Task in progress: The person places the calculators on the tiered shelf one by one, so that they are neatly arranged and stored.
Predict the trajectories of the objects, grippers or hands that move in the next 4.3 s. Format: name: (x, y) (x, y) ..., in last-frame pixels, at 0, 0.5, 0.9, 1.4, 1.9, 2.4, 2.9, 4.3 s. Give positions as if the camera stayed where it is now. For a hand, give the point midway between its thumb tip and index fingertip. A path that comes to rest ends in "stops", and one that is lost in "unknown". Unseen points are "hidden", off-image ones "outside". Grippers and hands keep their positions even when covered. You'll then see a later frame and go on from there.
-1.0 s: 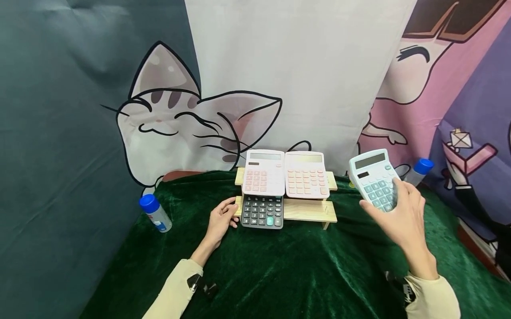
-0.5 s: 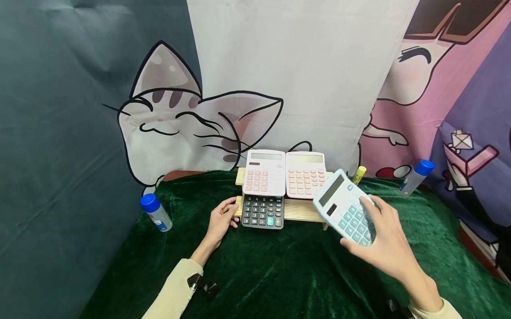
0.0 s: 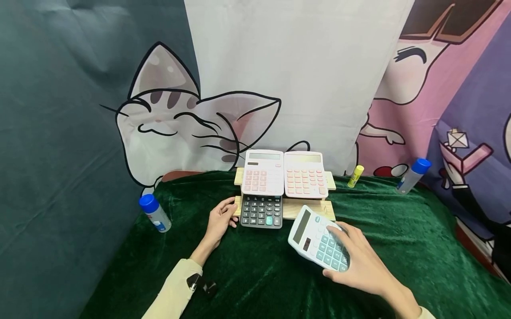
light blue calculator: (319, 240) (317, 223) (308, 216) (307, 215) (305, 214) (305, 214) stops
right hand: (325, 248) (323, 231) (314, 223) stops

